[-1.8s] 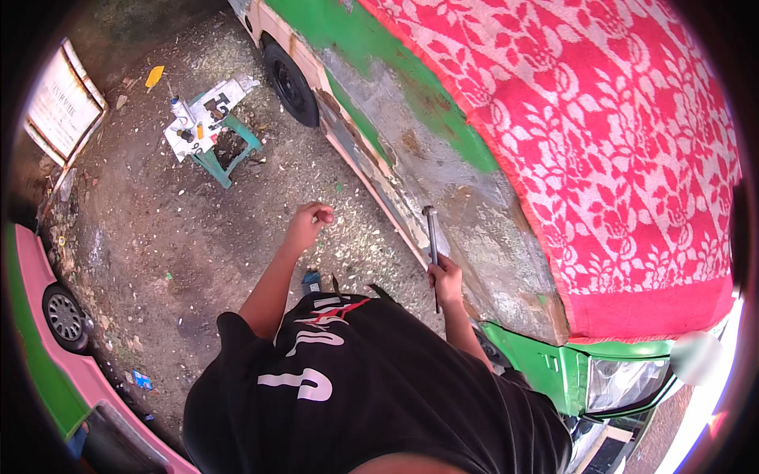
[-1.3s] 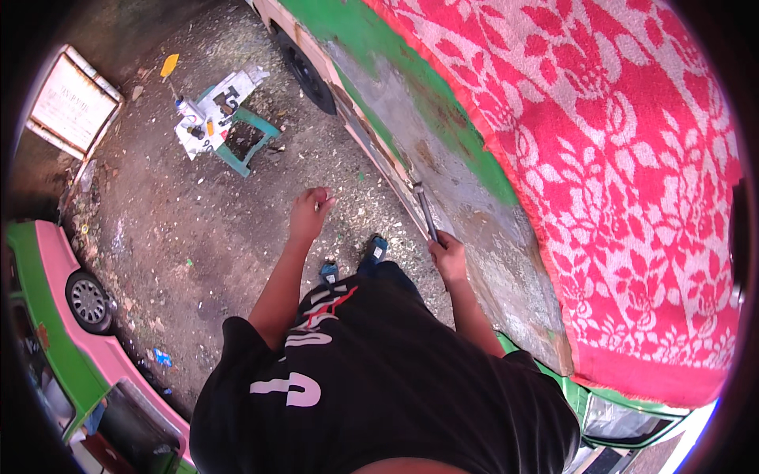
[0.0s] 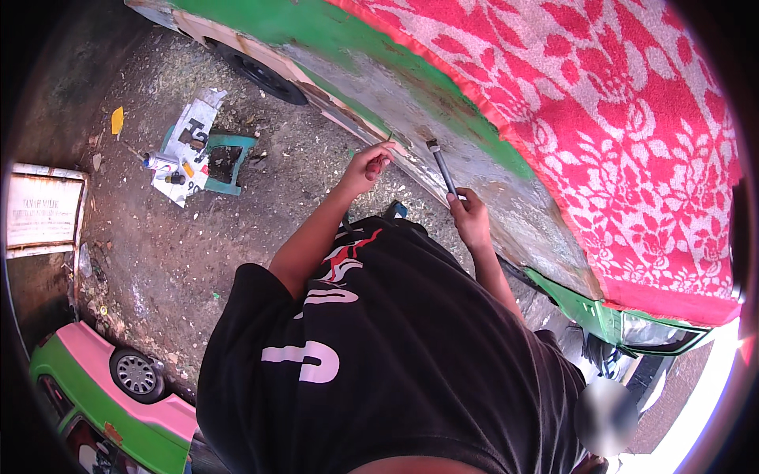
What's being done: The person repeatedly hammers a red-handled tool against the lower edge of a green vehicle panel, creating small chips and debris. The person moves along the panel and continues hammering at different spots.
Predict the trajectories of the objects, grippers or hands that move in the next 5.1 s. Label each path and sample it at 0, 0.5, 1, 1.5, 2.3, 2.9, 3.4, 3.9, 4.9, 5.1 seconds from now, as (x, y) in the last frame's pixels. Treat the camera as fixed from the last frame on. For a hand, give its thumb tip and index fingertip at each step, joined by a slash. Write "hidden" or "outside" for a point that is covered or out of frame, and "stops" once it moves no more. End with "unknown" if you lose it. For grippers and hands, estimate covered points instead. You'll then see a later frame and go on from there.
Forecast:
metal hammer: (447, 175) (445, 172) (431, 170) (436, 166) (414, 147) (385, 122) (320, 79) (299, 69) (259, 27) (280, 30)
red-handled screwdriver: (379, 158) (380, 152) (380, 150) (370, 143) (321, 157) (295, 145) (237, 87) (234, 65) (250, 59) (239, 61)
left hand: (388, 164)/(391, 160) (391, 157)/(395, 153) (393, 150)/(393, 142) (380, 145)/(381, 140) (330, 151)/(330, 145) (303, 136)/(301, 130) (245, 82)/(242, 77) (244, 59)/(241, 55) (255, 56)/(255, 55) (244, 60)/(244, 54)
right hand: (449, 197)/(453, 195) (448, 193)/(452, 192) (440, 193)/(443, 186) (442, 189)/(445, 174) (418, 167)/(425, 168) (391, 139)/(395, 143) (324, 94)/(334, 105) (303, 84)/(315, 93) (266, 41)/(265, 26) (280, 46)/(287, 33)

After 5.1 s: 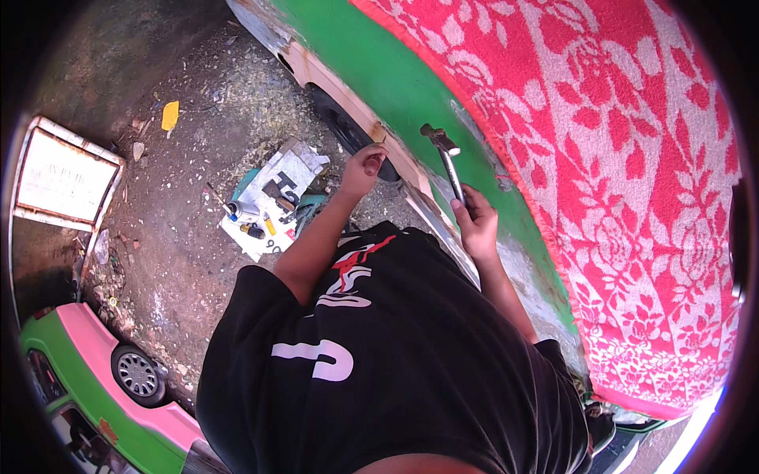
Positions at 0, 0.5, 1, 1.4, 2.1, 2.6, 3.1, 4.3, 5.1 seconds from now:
metal hammer: (454, 178) (444, 182) (432, 167) (423, 146) (435, 150) (403, 157) (392, 158) (426, 185) (430, 171)
red-handled screwdriver: (376, 158) (360, 150) (368, 144) (368, 137) (357, 139) (357, 136) (365, 139) (363, 143) (360, 149)
left hand: (381, 159)/(384, 154) (370, 148)/(372, 143) (374, 143)/(377, 137) (374, 136)/(377, 133) (370, 138)/(371, 133) (371, 133)/(373, 130) (375, 133)/(376, 127) (376, 140)/(376, 136) (372, 149)/(373, 144)
right hand: (455, 200)/(459, 182) (445, 204)/(449, 189) (437, 190)/(443, 177) (432, 173)/(434, 151) (444, 180)/(446, 159) (418, 185)/(416, 161) (408, 191)/(407, 170) (430, 207)/(437, 196) (436, 198)/(441, 177)

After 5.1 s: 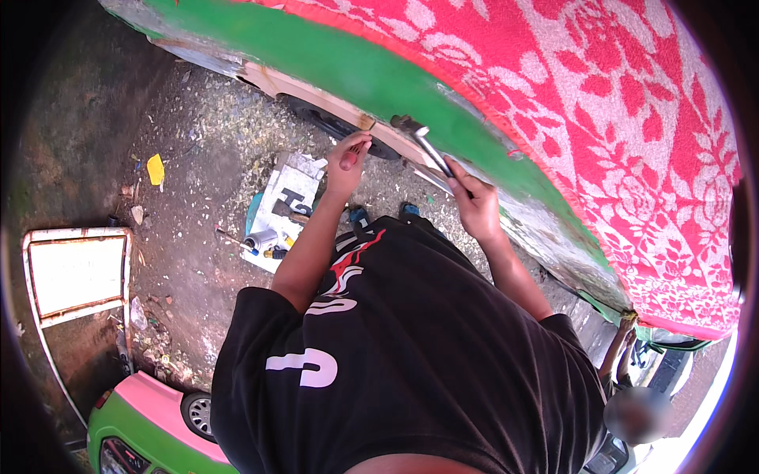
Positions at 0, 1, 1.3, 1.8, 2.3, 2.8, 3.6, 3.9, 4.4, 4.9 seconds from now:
metal hammer: (435, 155) (439, 161) (446, 154) (437, 154) (426, 149) (428, 151) (393, 168) (423, 186) (447, 194) (474, 207)
red-handled screwdriver: (356, 149) (357, 157) (359, 147) (358, 145) (361, 138) (357, 140) (371, 142) (365, 156) (372, 156) (375, 168)
left hand: (369, 145)/(368, 139) (370, 151)/(368, 145) (369, 143)/(369, 137) (370, 140)/(368, 135) (370, 136)/(367, 130) (371, 137)/(369, 132) (377, 144)/(380, 135) (372, 157)/(378, 145) (388, 149)/(387, 144) (388, 164)/(386, 156)
right hand: (449, 182)/(448, 159) (453, 191)/(452, 169) (458, 183)/(460, 161) (450, 180)/(451, 157) (443, 178)/(439, 156) (444, 176)/(441, 154) (422, 201)/(414, 175) (443, 215)/(442, 191) (460, 219)/(465, 208) (483, 230)/(485, 219)

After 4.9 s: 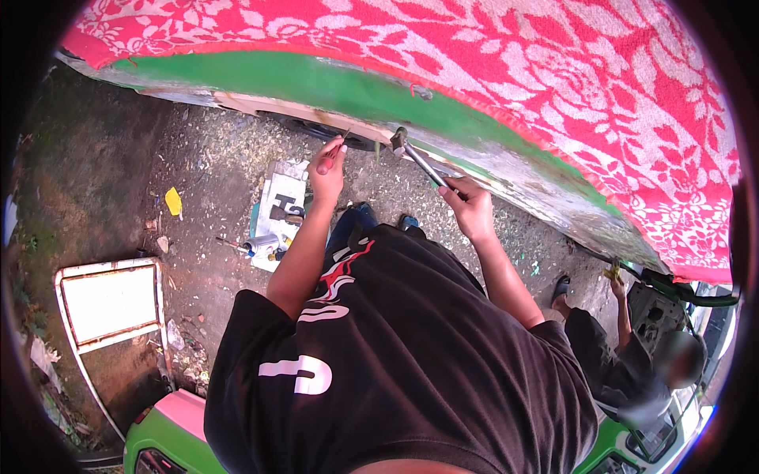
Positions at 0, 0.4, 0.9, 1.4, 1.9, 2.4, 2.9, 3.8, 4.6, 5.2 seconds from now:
metal hammer: (427, 168) (425, 166) (401, 167) (399, 173) (351, 175) (363, 168) (397, 155) (413, 166) (406, 162) (416, 166)
red-handled screwdriver: (332, 155) (332, 148) (331, 140) (329, 144) (335, 142) (340, 140) (353, 147) (354, 147) (354, 135) (333, 165)
left hand: (343, 149)/(340, 142) (344, 141)/(341, 134) (340, 135)/(338, 128) (342, 138)/(338, 131) (345, 140)/(343, 130) (346, 135)/(346, 128) (353, 149)/(357, 135) (354, 148)/(358, 137) (353, 136)/(354, 127) (337, 166)/(336, 154)
right hand: (441, 191)/(444, 180) (439, 192)/(442, 181) (414, 196)/(421, 184) (409, 199)/(417, 187) (374, 197)/(380, 182) (381, 190)/(376, 167) (414, 181)/(411, 158) (435, 190)/(429, 168) (427, 181)/(420, 162) (427, 183)/(431, 174)

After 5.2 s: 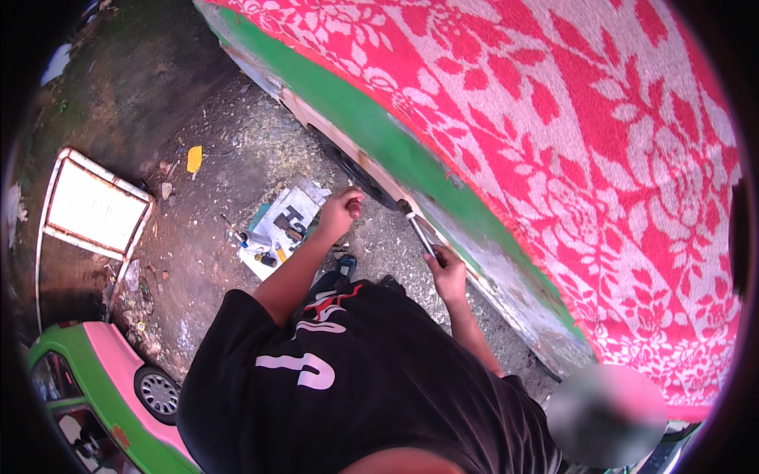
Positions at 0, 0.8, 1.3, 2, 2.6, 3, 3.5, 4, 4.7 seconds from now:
metal hammer: (422, 236) (401, 190) (374, 150) (357, 141) (289, 130) (330, 115) (332, 119) (291, 129) (333, 121)
red-handled screwdriver: (353, 204) (324, 181) (297, 129) (301, 130) (306, 124) (297, 126) (299, 128) (304, 123) (300, 128)
left hand: (356, 206)/(360, 196) (328, 185)/(331, 171) (309, 124)/(308, 123) (312, 126)/(311, 123) (316, 121)/(316, 120) (310, 121)/(310, 119) (311, 123)/(311, 122) (317, 124)/(316, 123) (311, 122)/(310, 122)
right hand: (426, 254)/(432, 248) (410, 211)/(414, 206) (379, 175)/(382, 172) (360, 161)/(365, 159) (312, 147)/(300, 129) (340, 138)/(340, 120) (341, 142)/(343, 125) (316, 147)/(302, 132) (346, 141)/(344, 122)

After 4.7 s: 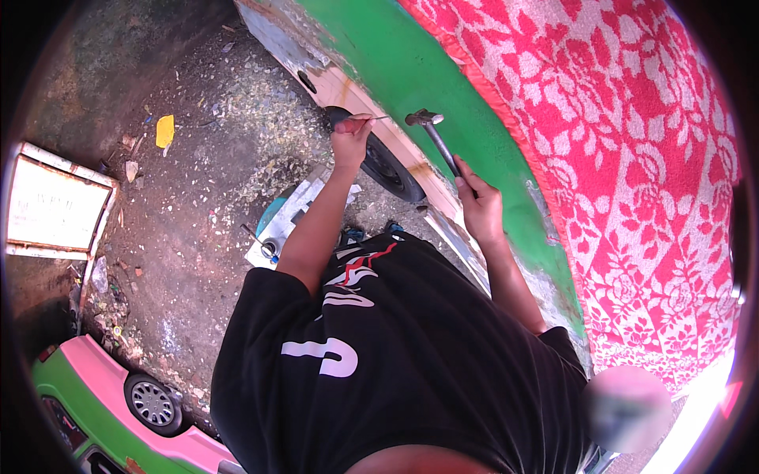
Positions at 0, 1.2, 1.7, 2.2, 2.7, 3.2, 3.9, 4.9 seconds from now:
metal hammer: (444, 150) (455, 165) (405, 177) (436, 183) (432, 188) (440, 184) (449, 187) (440, 172)
red-handled screwdriver: (355, 124) (374, 141) (374, 132) (377, 153) (380, 144) (380, 144) (386, 153) (376, 141)
left hand: (372, 121)/(369, 119) (385, 139)/(385, 132) (382, 134)/(383, 128) (384, 152)/(387, 143) (391, 142)/(392, 137) (392, 142)/(391, 136) (390, 151)/(395, 141) (381, 138)/(386, 130)
right hand: (459, 179)/(458, 157) (469, 195)/(468, 174) (433, 206)/(422, 184) (449, 208)/(449, 186) (448, 214)/(449, 192) (452, 207)/(455, 190) (458, 207)/(458, 205) (451, 193)/(453, 188)

